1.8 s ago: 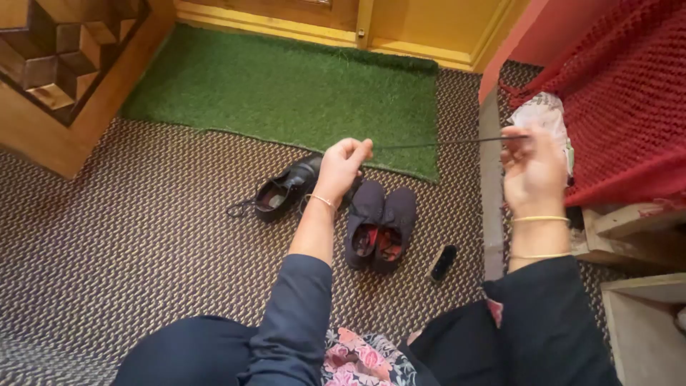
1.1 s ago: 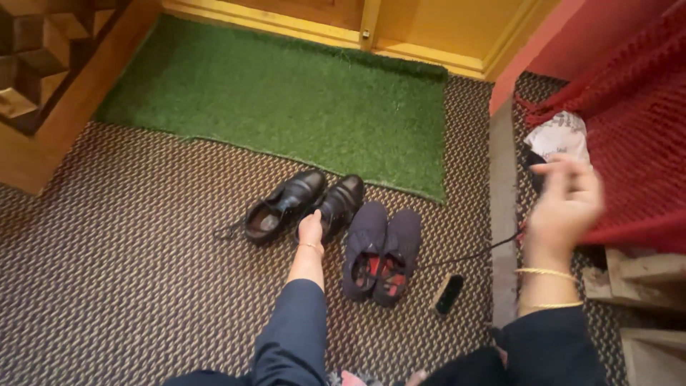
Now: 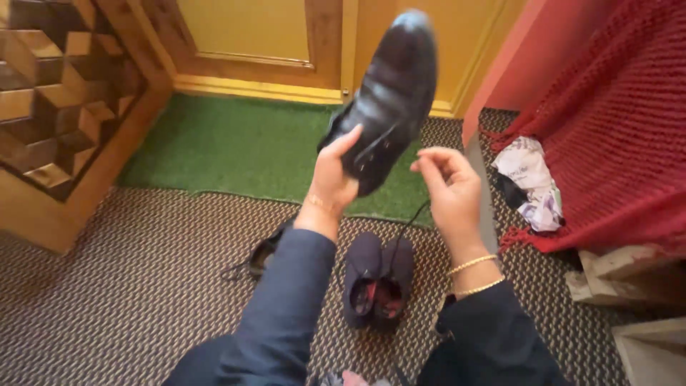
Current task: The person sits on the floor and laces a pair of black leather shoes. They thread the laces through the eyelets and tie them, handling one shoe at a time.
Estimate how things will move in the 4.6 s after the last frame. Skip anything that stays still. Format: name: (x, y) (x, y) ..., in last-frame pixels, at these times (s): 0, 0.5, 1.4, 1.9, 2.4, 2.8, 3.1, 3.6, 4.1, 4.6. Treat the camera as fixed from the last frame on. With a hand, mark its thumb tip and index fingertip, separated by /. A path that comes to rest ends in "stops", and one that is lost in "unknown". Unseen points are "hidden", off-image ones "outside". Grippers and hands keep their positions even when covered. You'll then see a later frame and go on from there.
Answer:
black leather shoe: (384, 105) (392, 93) (390, 91) (386, 105) (380, 117) (389, 134) stops
black shoelace: (407, 225) (410, 210) (382, 228) (398, 234) (513, 122) (449, 167) (439, 173) (436, 175) hidden hidden
left hand: (356, 127)/(373, 116) (400, 144)/(396, 115) (411, 153)/(407, 136) (409, 180)/(416, 162) (409, 169)/(398, 157) (412, 177)/(406, 159) (416, 174)/(409, 156) (415, 174)/(409, 153) (416, 169)/(414, 154) (424, 144)/(439, 141)
right hand: (422, 160)/(421, 154) (421, 146)/(423, 142) (417, 148)/(424, 130) (416, 147)/(422, 141) outside/(683, 91) (491, 114)/(499, 106) (442, 137)/(443, 130) (438, 139)/(437, 132) (423, 145)/(443, 138) (427, 146)/(445, 151)

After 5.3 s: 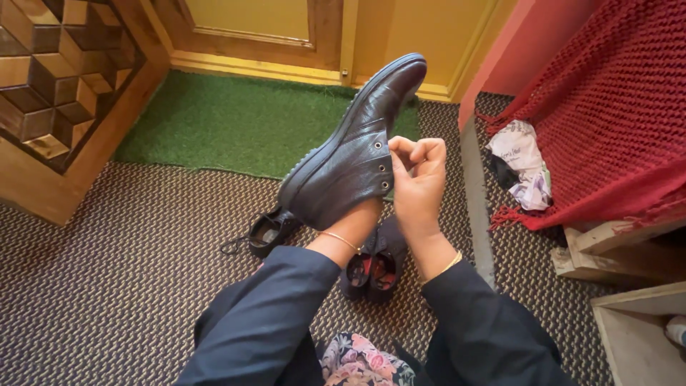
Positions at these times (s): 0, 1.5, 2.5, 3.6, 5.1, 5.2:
black leather shoe: (355, 147) (335, 121) (360, 181) (357, 200) (308, 111) (288, 105)
black shoelace: hidden (442, 121) (378, 239) (378, 249) (353, 170) (369, 153)
left hand: (378, 153)/(381, 158) (348, 160)/(345, 145) (355, 191)/(365, 187) (360, 163)/(371, 192) (252, 115)/(291, 108) (227, 115)/(267, 104)
right hand: (390, 152)/(413, 154) (676, 136)/(664, 138) (376, 200)/(369, 193) (364, 222)/(356, 218) (438, 164)/(441, 158) (503, 136)/(504, 133)

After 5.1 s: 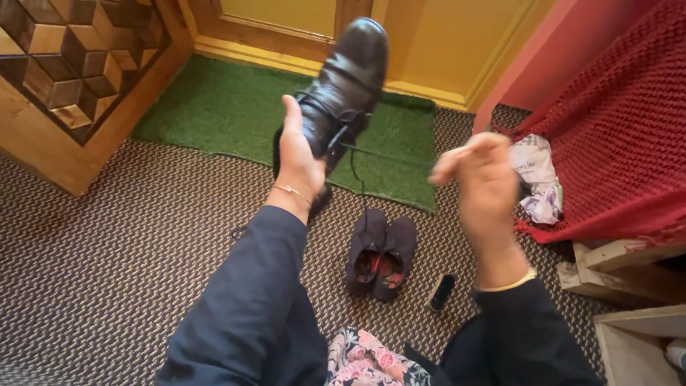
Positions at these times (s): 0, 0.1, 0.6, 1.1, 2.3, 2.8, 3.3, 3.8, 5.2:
black leather shoe: (338, 99) (319, 91) (351, 102) (400, 126) (365, 123) (379, 128) (365, 127) (365, 131) (385, 137)
black shoelace: (381, 155) (394, 143) (418, 170) (396, 191) (390, 172) (376, 129) (434, 153) (445, 180) (399, 140)
left hand: (285, 97)/(322, 95) (261, 94)/(299, 88) (318, 110)/(335, 106) (375, 139)/(386, 131) (374, 150)/(366, 136) (384, 160)/(381, 154) (372, 156)/(363, 138) (372, 159)/(365, 147) (398, 175)/(395, 166)
right hand: (465, 155)/(468, 150) (528, 135)/(530, 133) (533, 137)/(535, 133) (444, 172)/(433, 192) (678, 150)/outside (383, 181)/(388, 173) (537, 135)/(530, 136) (598, 129)/(576, 135) (402, 163)/(404, 157)

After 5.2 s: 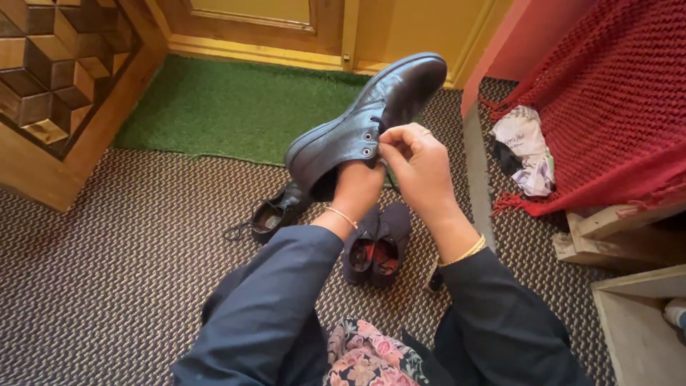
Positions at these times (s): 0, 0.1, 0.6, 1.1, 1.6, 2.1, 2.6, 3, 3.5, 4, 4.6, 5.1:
black leather shoe: (367, 121) (366, 119) (370, 118) (361, 121) (363, 125) (354, 110) (358, 107) (353, 102) (352, 92) (374, 106) (352, 115) (365, 119)
black shoelace: (377, 124) (377, 124) (382, 121) (375, 127) (387, 128) (419, 115) (369, 128) (373, 138) (371, 135) (382, 132) (356, 131) (381, 117)
left hand: (382, 160)/(379, 151) (384, 159)/(381, 151) (395, 159)/(389, 162) (388, 161)/(384, 158) (394, 158)/(388, 153) (369, 150)/(369, 147) (364, 148)/(363, 141) (362, 144)/(356, 144) (357, 140)/(354, 131) (371, 150)/(372, 146) (371, 147)/(373, 155) (365, 140)/(366, 136)
right hand: (382, 148)/(384, 142) (382, 146)/(385, 140) (388, 144)/(389, 138) (388, 146)/(377, 126) (404, 121)/(408, 118) (611, 106)/(607, 105) (421, 143)/(414, 142) (395, 150)/(390, 158) (417, 142)/(413, 142) (422, 128)/(418, 130) (358, 164)/(377, 152) (441, 127)/(441, 125)

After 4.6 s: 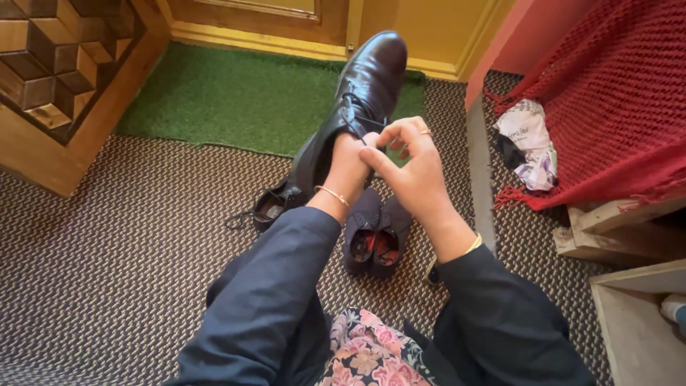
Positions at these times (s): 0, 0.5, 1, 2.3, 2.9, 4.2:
black leather shoe: (357, 105) (370, 109) (354, 95) (334, 106) (393, 139) (401, 134)
black shoelace: (361, 120) (387, 107) (346, 105) (388, 107) (407, 129) (429, 134)
left hand: (375, 138)/(377, 147) (369, 131)/(371, 127) (335, 115)/(339, 108) (333, 116)/(334, 114) (384, 163)/(397, 151) (391, 180)/(395, 177)
right hand: (363, 153)/(381, 142) (447, 118)/(447, 116) (532, 102)/(530, 94) (515, 119)/(502, 124) (415, 132)/(419, 126) (406, 192)/(399, 183)

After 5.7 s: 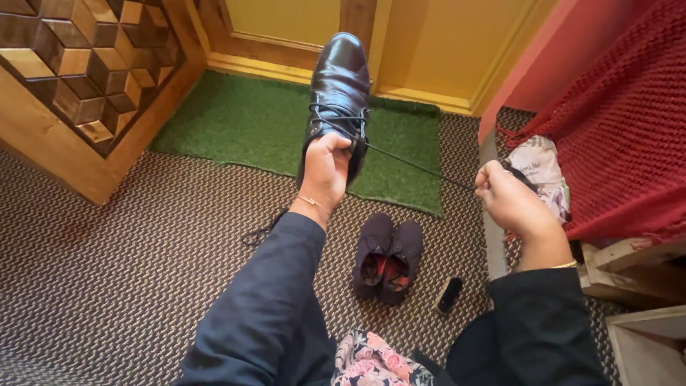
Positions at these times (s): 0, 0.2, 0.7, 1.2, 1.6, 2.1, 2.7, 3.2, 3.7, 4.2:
black leather shoe: (338, 107) (357, 113) (395, 119) (394, 119) (380, 137) (386, 134) (392, 134) (392, 138) (390, 139) (369, 137)
black shoelace: (375, 148) (371, 146) (393, 153) (413, 155) (431, 165) (399, 150) (404, 143) (402, 144) (400, 145) (421, 151)
left hand: (345, 139)/(341, 132) (353, 142)/(355, 130) (372, 160)/(385, 149) (378, 162)/(380, 157) (378, 167)/(381, 166) (400, 171)/(401, 164) (412, 177)/(412, 169) (415, 178)/(418, 170) (424, 186)/(426, 181) (400, 173)/(403, 173)
right hand: (478, 194)/(482, 187) (446, 221)/(445, 209) (409, 169)/(408, 164) (537, 136)/(516, 135) (628, 134)/(616, 129) (408, 175)/(411, 167) (404, 170)/(408, 166) (405, 169)/(415, 157) (397, 169)/(402, 162) (590, 126)/(572, 137)

